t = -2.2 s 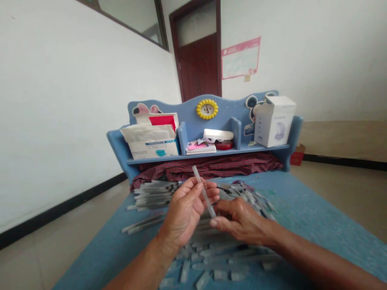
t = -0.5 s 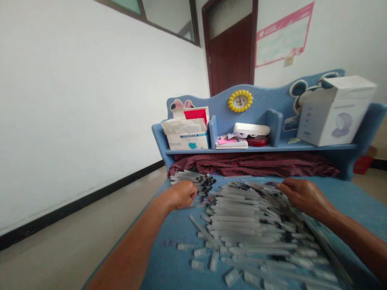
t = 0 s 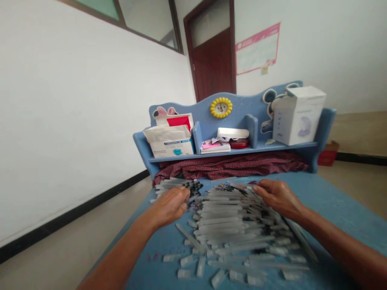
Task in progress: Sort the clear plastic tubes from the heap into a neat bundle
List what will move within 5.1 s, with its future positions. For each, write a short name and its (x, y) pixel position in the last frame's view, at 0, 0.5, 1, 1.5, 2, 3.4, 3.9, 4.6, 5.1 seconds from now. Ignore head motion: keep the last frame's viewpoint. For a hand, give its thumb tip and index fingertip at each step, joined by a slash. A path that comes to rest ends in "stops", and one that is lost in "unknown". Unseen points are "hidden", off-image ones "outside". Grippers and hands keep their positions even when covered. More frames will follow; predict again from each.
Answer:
clear plastic pen tube: hidden hidden hidden hidden hidden (232, 206) (238, 206) (194, 187) (214, 182)
left hand: (183, 205)/(186, 207) (232, 204)/(236, 204) (232, 205)/(235, 205) (231, 206)/(235, 206) (231, 205)/(235, 207) (231, 209)/(235, 212) (233, 211)/(237, 214) (198, 188)/(199, 192) (220, 180)/(220, 180)
right hand: (253, 188)/(260, 198) (247, 193)/(259, 207) (249, 196)/(256, 208) (248, 195)/(256, 206) (247, 197)/(249, 202) (269, 229)/(265, 223) (253, 207)/(258, 211) (253, 194)/(260, 199) (251, 195)/(257, 204)

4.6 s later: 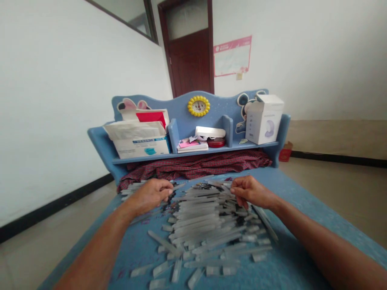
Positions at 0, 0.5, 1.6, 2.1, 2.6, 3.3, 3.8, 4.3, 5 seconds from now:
clear plastic pen tube: (168, 192) (190, 183) (205, 173) hidden hidden hidden hidden hidden hidden
left hand: (174, 192)/(175, 196) (197, 181)/(197, 181) (211, 172)/(211, 175) (204, 203)/(207, 198) unknown
right hand: (229, 192)/(235, 196) (227, 194)/(232, 201) (239, 211)/(247, 217) (236, 207)/(242, 209) (220, 194)/(227, 202) (222, 192)/(231, 204) (225, 189)/(232, 200) (225, 188)/(231, 198) (224, 192)/(229, 198)

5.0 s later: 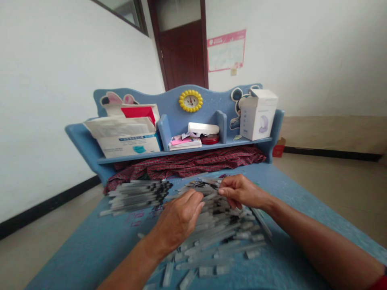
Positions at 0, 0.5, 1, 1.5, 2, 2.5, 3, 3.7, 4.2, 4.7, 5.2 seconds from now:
clear plastic pen tube: hidden hidden hidden (197, 195) (196, 182) (185, 154) (187, 181) hidden hidden hidden hidden
clear plastic pen tube: hidden hidden hidden hidden hidden hidden hidden hidden hidden (177, 197) (187, 192)
left hand: (201, 204)/(204, 206) (202, 205)/(203, 208) (199, 203)/(200, 207) (200, 198)/(204, 194) (203, 180)/(201, 174) (184, 135)/(186, 140) (194, 182)/(193, 182) (173, 203)/(178, 200) (166, 209)/(174, 206) (165, 200)/(167, 202) (167, 196)/(169, 195)
right hand: (217, 191)/(223, 197) (218, 194)/(222, 196) (231, 205)/(229, 200) (225, 199)/(227, 199) (199, 212)/(208, 217) (192, 176)/(200, 194) (226, 204)/(231, 206) (214, 193)/(217, 199) (214, 194)/(216, 201) (216, 193)/(219, 200) (213, 198)/(212, 201)

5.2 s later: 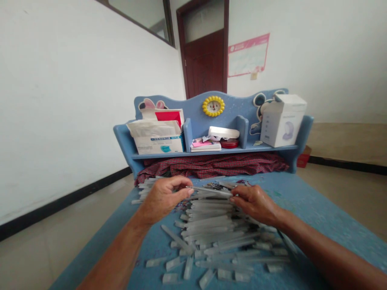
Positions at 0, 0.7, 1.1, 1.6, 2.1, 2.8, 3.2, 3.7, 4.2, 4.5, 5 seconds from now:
clear plastic pen tube: (209, 190) (209, 193) (182, 187) (188, 195) hidden hidden hidden hidden hidden hidden hidden
clear plastic pen tube: hidden hidden hidden hidden hidden hidden (172, 190) (219, 206) (220, 213) (219, 209) hidden
left hand: (192, 191)/(193, 191) (193, 191)/(193, 192) (187, 187)/(185, 188) (197, 196)/(197, 199) (171, 196)/(173, 198) (160, 209)/(165, 208) (178, 193)/(180, 194) (221, 212)/(225, 208) (221, 215)/(220, 219) (221, 213)/(220, 215) (220, 211)/(221, 213)
right hand: (233, 199)/(232, 202) (233, 199)/(235, 206) (251, 181)/(255, 188) (243, 188)/(246, 195) (242, 190)/(248, 199) (242, 189)/(247, 199) (238, 195)/(243, 204) (228, 207)/(238, 220) (230, 214)/(235, 220) (230, 208)/(238, 217) (229, 206)/(237, 213)

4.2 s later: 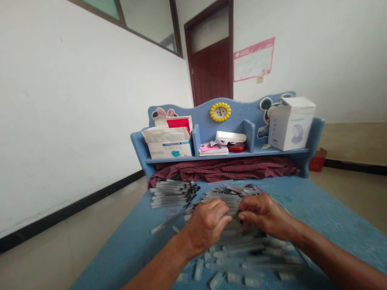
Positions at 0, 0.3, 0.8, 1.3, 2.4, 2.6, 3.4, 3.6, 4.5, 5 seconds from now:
clear plastic pen tube: (229, 215) (228, 210) hidden hidden hidden hidden hidden hidden (195, 187) (206, 196)
left hand: (230, 217)/(228, 221) (229, 215)/(229, 217) (228, 213)/(229, 215) (228, 213)/(230, 216) (225, 211)/(227, 215) (226, 212)/(227, 215) (227, 212)/(227, 216) (227, 212)/(228, 215) (201, 187)/(200, 189) (208, 182)/(208, 180)
right hand: (239, 216)/(243, 223) (238, 210)/(246, 220) (237, 209)/(245, 216) (236, 214)/(237, 209) (256, 194)/(256, 196) (257, 196)/(255, 197) (266, 202)/(264, 205) (265, 198)/(266, 202) (255, 183)/(261, 192) (248, 193)/(256, 203)

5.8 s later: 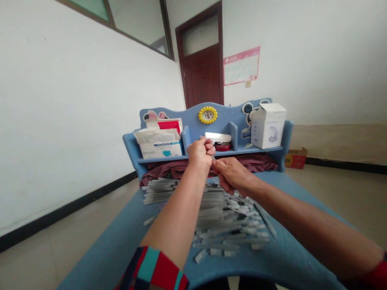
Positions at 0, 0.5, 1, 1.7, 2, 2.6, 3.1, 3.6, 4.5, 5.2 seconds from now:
clear plastic pen tube: (209, 151) (213, 178) hidden hidden hidden hidden hidden hidden hidden hidden
clear plastic pen tube: (152, 219) hidden hidden (167, 206) hidden hidden hidden hidden (215, 203) (217, 202)
left hand: (205, 136)/(204, 138) (216, 183)/(217, 185) (202, 184)/(204, 186) (170, 206)/(171, 207) (182, 195)/(184, 197) (210, 208)/(213, 212) (209, 209)/(211, 210) (208, 209)/(211, 212) (213, 208)/(216, 212) (213, 208)/(217, 210)
right hand: (212, 164)/(217, 179) (237, 188)/(241, 193) (235, 182)/(244, 191) (237, 183)/(244, 192) (232, 185)/(237, 195) (225, 199)/(231, 207) (225, 199)/(228, 202) (223, 199)/(227, 203) (226, 205)/(230, 202) (227, 199)/(230, 195)

